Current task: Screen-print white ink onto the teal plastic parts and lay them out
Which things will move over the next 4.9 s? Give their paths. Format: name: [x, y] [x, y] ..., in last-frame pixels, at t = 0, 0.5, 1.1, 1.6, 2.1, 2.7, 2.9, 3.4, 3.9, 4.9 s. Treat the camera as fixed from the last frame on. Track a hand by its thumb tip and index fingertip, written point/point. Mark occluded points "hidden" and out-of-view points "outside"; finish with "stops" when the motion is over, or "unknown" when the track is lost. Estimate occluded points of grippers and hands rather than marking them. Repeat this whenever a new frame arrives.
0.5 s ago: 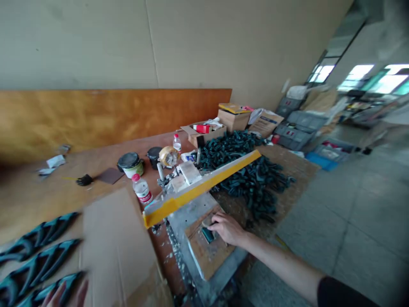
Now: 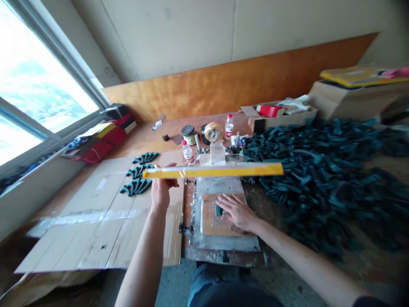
yellow-edged screen printing frame: [216, 171] [220, 212] [219, 211] [218, 213] [220, 155] [211, 152] [211, 152] [211, 152] [217, 208] [215, 212]
ink-covered squeegee: [217, 153] [217, 187] [222, 215] [210, 196] hidden hidden hidden hidden [215, 173] [219, 218]
teal plastic part: [220, 209] hidden hidden hidden [221, 208] [168, 219] [167, 221] [164, 226] stops
left hand: [160, 168]/[175, 174] [188, 214]/[185, 205] [187, 215]/[187, 207] [187, 213]/[186, 206] [161, 164]/[175, 164] [172, 218]/[177, 228] unknown
right hand: [225, 214]/[219, 201] [221, 191]/[219, 186] [230, 217]/[227, 221] [220, 202]/[214, 195] [233, 200]/[238, 199] [262, 213]/[269, 208] [281, 212]/[289, 215] [251, 209]/[239, 201] unknown

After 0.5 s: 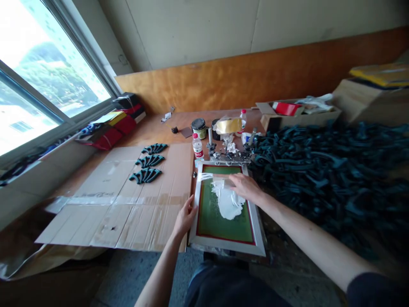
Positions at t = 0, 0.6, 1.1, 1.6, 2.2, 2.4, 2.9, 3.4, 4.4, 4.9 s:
yellow-edged screen printing frame: [226, 207] [226, 206] [226, 207] [238, 149] [229, 146] [229, 146] [229, 146] [229, 203] [224, 207] [236, 163]
ink-covered squeegee: [229, 182] [234, 210] [222, 190] hidden hidden hidden hidden [229, 168] [233, 212] [226, 147]
teal plastic part: hidden hidden hidden [231, 203] [178, 209] [176, 210] [173, 214] stops
teal plastic part: hidden hidden hidden hidden hidden hidden [247, 201] hidden hidden [233, 204]
left hand: [197, 205]/[192, 197] [196, 207]/[195, 199] [196, 205]/[194, 198] [177, 153]/[189, 155] [180, 208]/[184, 218] unknown
right hand: [231, 187]/[230, 181] [240, 212]/[237, 216] [230, 197]/[225, 190] [243, 197]/[248, 196] [272, 212]/[279, 208] [291, 213]/[300, 217] [261, 207]/[249, 198] unknown

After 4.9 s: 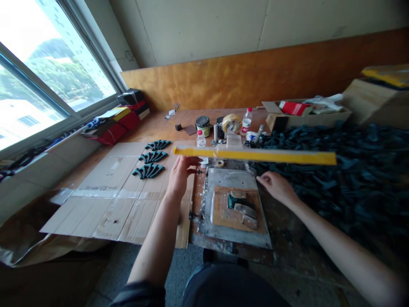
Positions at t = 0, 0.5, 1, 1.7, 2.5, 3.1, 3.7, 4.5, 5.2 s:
yellow-edged screen printing frame: [246, 157] [244, 139] [244, 139] [244, 139] [229, 204] [229, 204] [246, 145] [252, 141] [252, 141]
ink-covered squeegee: [235, 142] hidden hidden hidden [230, 180] [240, 207] hidden hidden hidden
teal plastic part: [238, 201] [211, 212] [165, 211] [167, 211] stops
teal plastic part: hidden hidden [299, 196] [234, 204] hidden hidden [236, 202] [152, 225] [156, 221]
left hand: [183, 150]/[194, 155] [215, 208]/[221, 216] [169, 220]/[173, 215] [183, 146]/[191, 146] [200, 208]/[197, 197] [200, 206]/[197, 198] [183, 146]/[194, 149] [158, 218]/[165, 226] [181, 164]/[186, 166]
right hand: [256, 178]/[260, 179] [232, 211]/[229, 209] [306, 200]/[300, 194] [239, 205]/[231, 201] [234, 187]/[232, 184] [242, 208]/[236, 208] [248, 195]/[254, 196] [286, 203]/[282, 202] [262, 212]/[249, 197]

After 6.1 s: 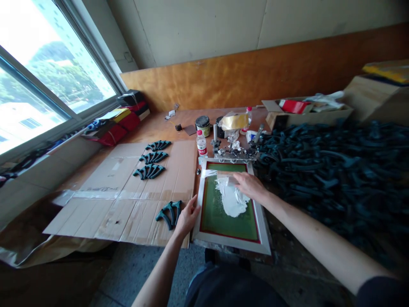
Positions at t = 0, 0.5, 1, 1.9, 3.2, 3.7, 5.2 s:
yellow-edged screen printing frame: [230, 205] [230, 204] [233, 197] [252, 140] [230, 205] [230, 204] [241, 141]
ink-covered squeegee: [232, 180] [236, 203] [235, 163] hidden [233, 176] [240, 201] hidden
teal plastic part: hidden hidden hidden [161, 216] [158, 223] stops
left hand: [199, 206]/[196, 196] [200, 206]/[198, 199] [188, 181]/[195, 182] [168, 213]/[175, 219] [198, 205]/[195, 196] [198, 206]/[197, 200] [201, 208]/[208, 213]
right hand: [238, 185]/[234, 181] [245, 203]/[238, 206] [251, 161]/[250, 151] [281, 199]/[272, 196] [239, 178]/[238, 165] [244, 204]/[242, 209] [239, 212]/[236, 207]

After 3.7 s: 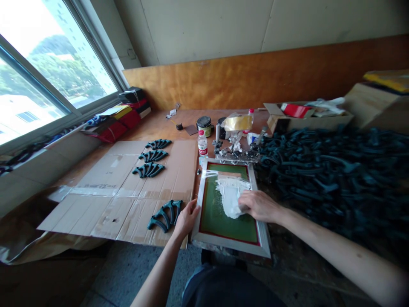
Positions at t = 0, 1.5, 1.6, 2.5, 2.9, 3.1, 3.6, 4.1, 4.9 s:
yellow-edged screen printing frame: [229, 206] [244, 143] [244, 143] [244, 143] [244, 143] [244, 143] [244, 143] [252, 162] [229, 206]
ink-covered squeegee: [242, 203] hidden hidden hidden hidden hidden hidden [239, 143] [236, 190]
teal plastic part: hidden [200, 210] [159, 220] hidden hidden hidden hidden hidden hidden
bunch of teal plastic parts: hidden hidden hidden [164, 218] [158, 208] [142, 194] [137, 186] [138, 189] [138, 189]
left hand: [198, 207]/[196, 201] [201, 209]/[207, 214] [164, 216]/[171, 220] [179, 220]/[168, 216] [172, 213]/[164, 210] [155, 202]/[148, 197] [153, 187]/[147, 180] [185, 149]/[199, 159] [198, 203]/[198, 196]
right hand: [245, 206]/[242, 211] [239, 214]/[237, 209] [291, 190]/[287, 190] unknown

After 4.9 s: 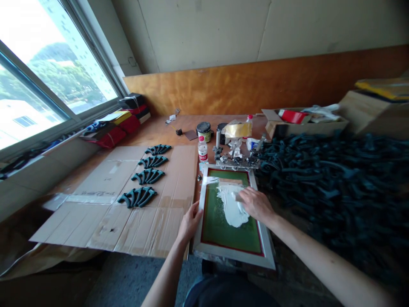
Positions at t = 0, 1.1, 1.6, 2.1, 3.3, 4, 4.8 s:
yellow-edged screen printing frame: [231, 213] [249, 178] [238, 150] [238, 150] [237, 216] [231, 213] [244, 188]
ink-covered squeegee: [238, 197] [238, 155] [238, 155] [238, 155] [238, 155] [241, 217] [239, 161]
teal plastic part: hidden [241, 210] [214, 222] [174, 215] [174, 217] [174, 217] hidden
teal plastic part: hidden hidden hidden [290, 195] hidden hidden [244, 214]
left hand: [200, 210]/[199, 203] [188, 163]/[199, 166] [223, 217]/[230, 226] [181, 224]/[177, 227] [195, 202]/[201, 200] [201, 213]/[198, 202] [189, 173]/[199, 177]
right hand: [245, 200]/[243, 203] [265, 174]/[266, 176] [230, 224]/[231, 221] [292, 201]/[291, 200] [266, 192]/[264, 188] [249, 216]/[245, 222] [263, 171]/[262, 169]

